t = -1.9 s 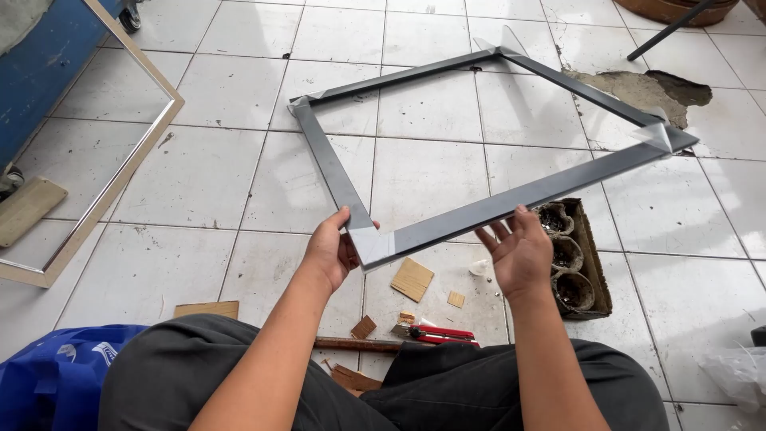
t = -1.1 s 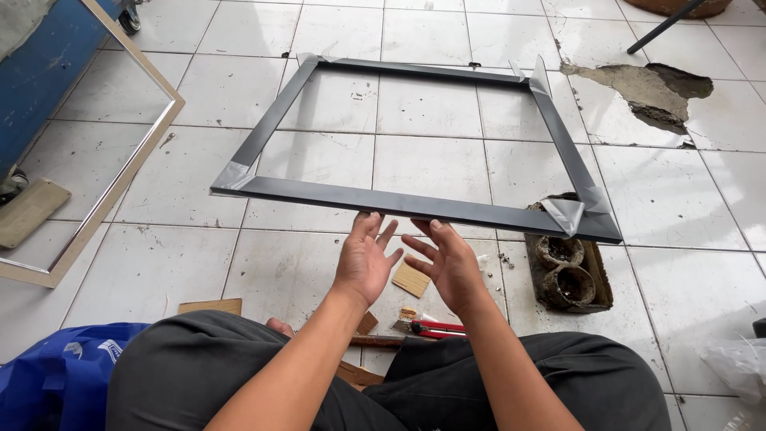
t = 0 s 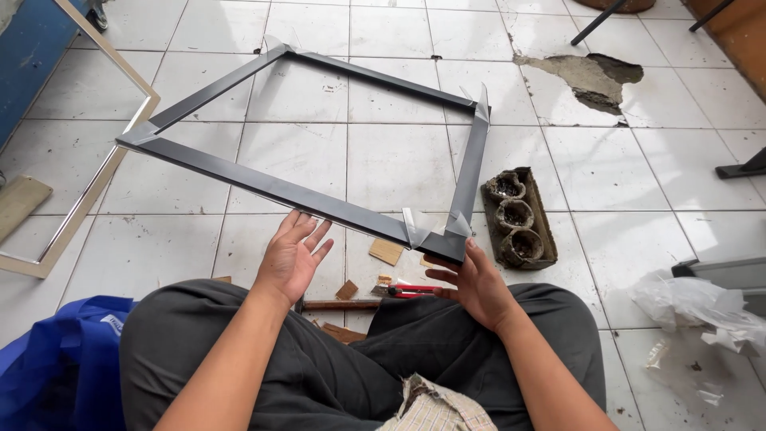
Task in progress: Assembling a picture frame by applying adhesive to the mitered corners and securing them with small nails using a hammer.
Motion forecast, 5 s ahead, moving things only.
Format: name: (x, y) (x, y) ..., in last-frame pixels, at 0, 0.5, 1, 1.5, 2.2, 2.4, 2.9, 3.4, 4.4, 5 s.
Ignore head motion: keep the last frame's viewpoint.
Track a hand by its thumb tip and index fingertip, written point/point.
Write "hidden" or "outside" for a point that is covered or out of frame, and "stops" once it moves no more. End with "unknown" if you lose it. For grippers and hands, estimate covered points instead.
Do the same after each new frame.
dark gray picture frame: (335, 138) (339, 147) (327, 124) (327, 119) (330, 117) (327, 121) (330, 116) (416, 111) (347, 115) (328, 116)
left hand: (315, 224)/(300, 201) (368, 250)/(352, 228) (369, 227)/(355, 219) (363, 204)/(357, 215) (398, 236)/(359, 218) (386, 229)/(356, 217) (359, 215)/(349, 215) (359, 189)/(352, 194) (298, 173)/(294, 181) (389, 228)/(384, 217)
right hand: (475, 237)/(434, 242) (458, 242)/(439, 278) (435, 203)/(418, 224) (423, 201)/(408, 219) (392, 221)/(404, 221) (413, 229)/(400, 219) (432, 194)/(410, 192) (495, 171)/(484, 164) (494, 199)/(455, 198) (453, 196)/(412, 207)

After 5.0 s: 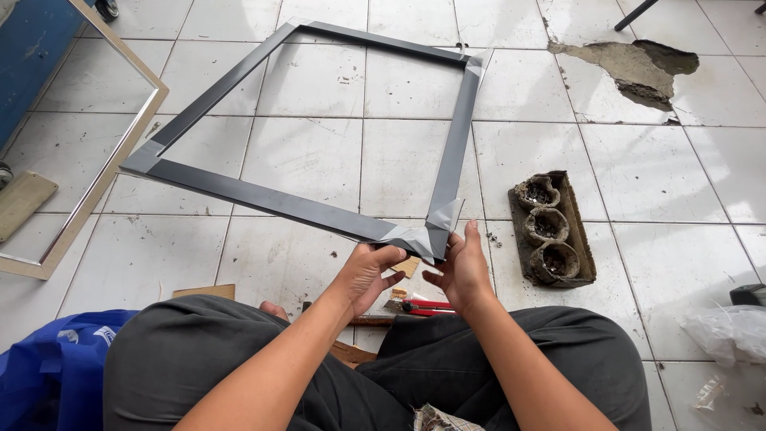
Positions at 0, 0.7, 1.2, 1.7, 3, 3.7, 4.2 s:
dark gray picture frame: (337, 127) (330, 127) (327, 126) (325, 125) (345, 129) (364, 128) (402, 134)
left hand: (402, 255)/(397, 239) (413, 257)/(386, 234) (407, 254)/(381, 235) (382, 231)/(368, 234) (409, 258)/(391, 241) (360, 219)/(381, 233) (367, 218)/(379, 233)
right hand: (476, 219)/(428, 228) (437, 248)/(425, 224) (420, 264)/(425, 237) (420, 256)/(417, 238) (420, 267)/(428, 231) (472, 208)/(448, 203) (470, 222)/(448, 217)

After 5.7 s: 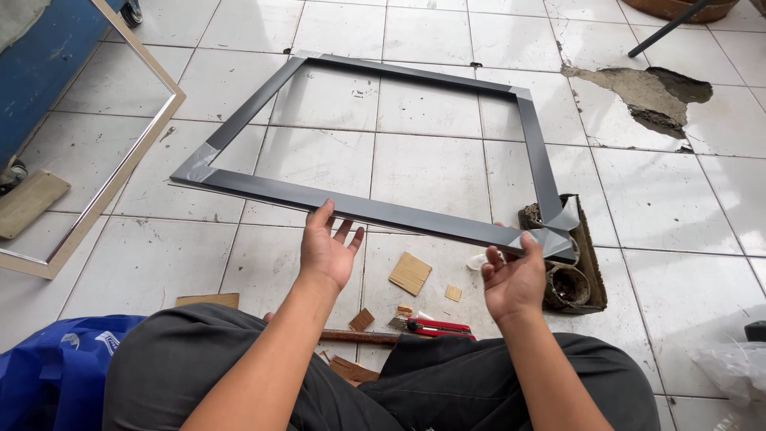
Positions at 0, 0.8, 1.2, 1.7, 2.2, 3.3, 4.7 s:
dark gray picture frame: (395, 148) (353, 139) (351, 141) (352, 142) (394, 134) (611, 12) (414, 71)
left hand: (330, 196)/(324, 205) (370, 217)/(350, 212) (356, 213)/(339, 212) (361, 218)/(336, 213) (359, 219)/(343, 215) (670, 102)/(627, 72) (323, 143)/(356, 146)
right hand: (528, 236)/(514, 230) (506, 236)/(474, 238) (443, 267)/(444, 252) (465, 232)/(452, 228) (461, 243)/(459, 220) (521, 193)/(535, 167) (444, 204)/(452, 193)

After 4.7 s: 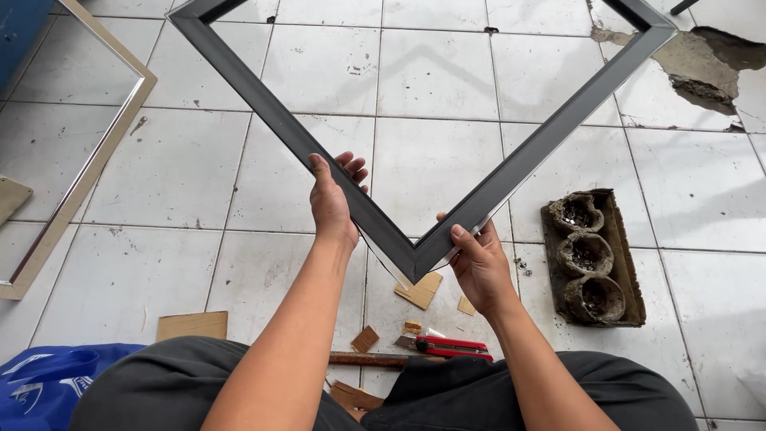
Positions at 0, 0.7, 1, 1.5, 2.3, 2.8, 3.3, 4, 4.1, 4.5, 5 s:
dark gray picture frame: (419, 60) (403, 99) (400, 102) (395, 103) (396, 121) (389, 137) (404, 143) (399, 132) stops
small nail: hidden hidden hidden hidden hidden hidden hidden hidden hidden (546, 265) (419, 282)
left hand: (306, 154)/(348, 153) (306, 179)/(344, 175) (305, 182)/(343, 178) (332, 183)/(341, 203) (341, 227)/(336, 235) (399, 293)/(389, 265) (414, 358)/(416, 314) (419, 360)/(430, 309) (418, 359)/(428, 311) (402, 330)/(396, 291) (407, 345)/(410, 302)
right hand: (455, 227)/(464, 211) (449, 224)/(453, 213) (446, 228)/(450, 218) (444, 241)/(440, 241) (453, 264)/(449, 269) (436, 297)/(456, 282) (497, 318)/(486, 305) (515, 298)/(515, 289) (513, 296)/(515, 292) (550, 270)/(552, 268) (426, 285)/(420, 275)

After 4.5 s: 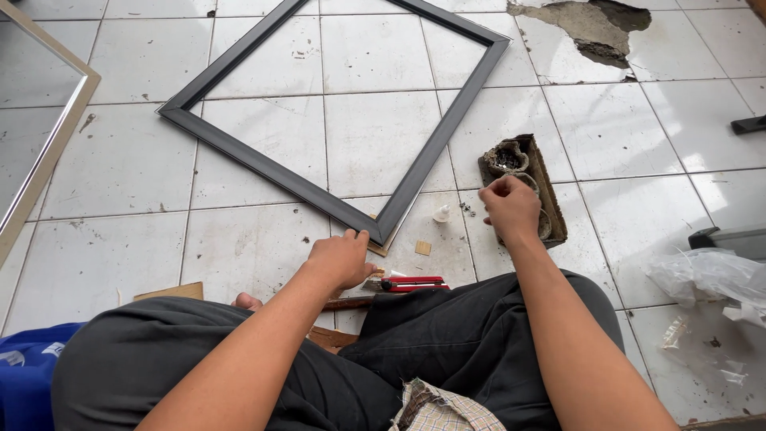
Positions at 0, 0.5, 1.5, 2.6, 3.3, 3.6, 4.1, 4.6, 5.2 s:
small nail: (482, 192) (376, 216) (372, 221) stops
left hand: (368, 265)/(361, 236) (373, 276)/(373, 242) (375, 276)/(373, 244) (372, 283)/(370, 245) stops
right hand: (485, 195)/(487, 194) (383, 218)/(376, 211) (381, 227)/(372, 197) (378, 228)/(377, 226) (378, 226)/(374, 216) (373, 230)/(372, 226) stops

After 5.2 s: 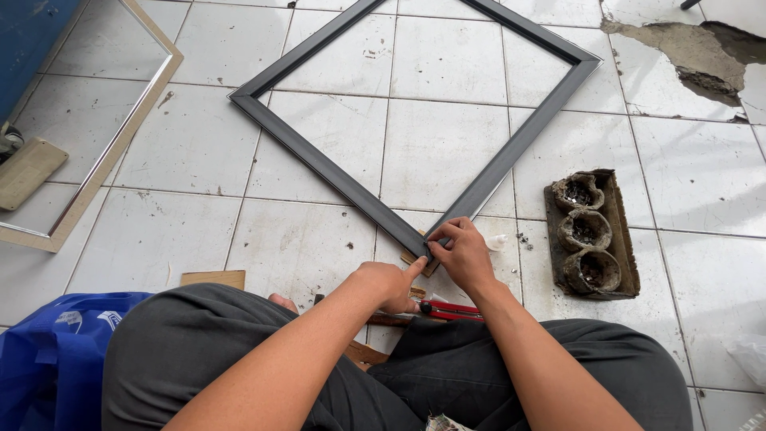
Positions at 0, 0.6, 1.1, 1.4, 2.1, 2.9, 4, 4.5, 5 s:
small wooden-handled hammer: (383, 318) (383, 318) (383, 318) (383, 318) (383, 318) (434, 264) (458, 265) (461, 255) (447, 231)
right hand: (432, 247)/(430, 243) (432, 248)/(425, 241) (429, 246)/(426, 241) (429, 247)/(426, 242) (403, 258)/(400, 248) (435, 284)/(450, 282) (449, 236)/(449, 243) (444, 225)/(446, 246) (451, 241)/(445, 211)

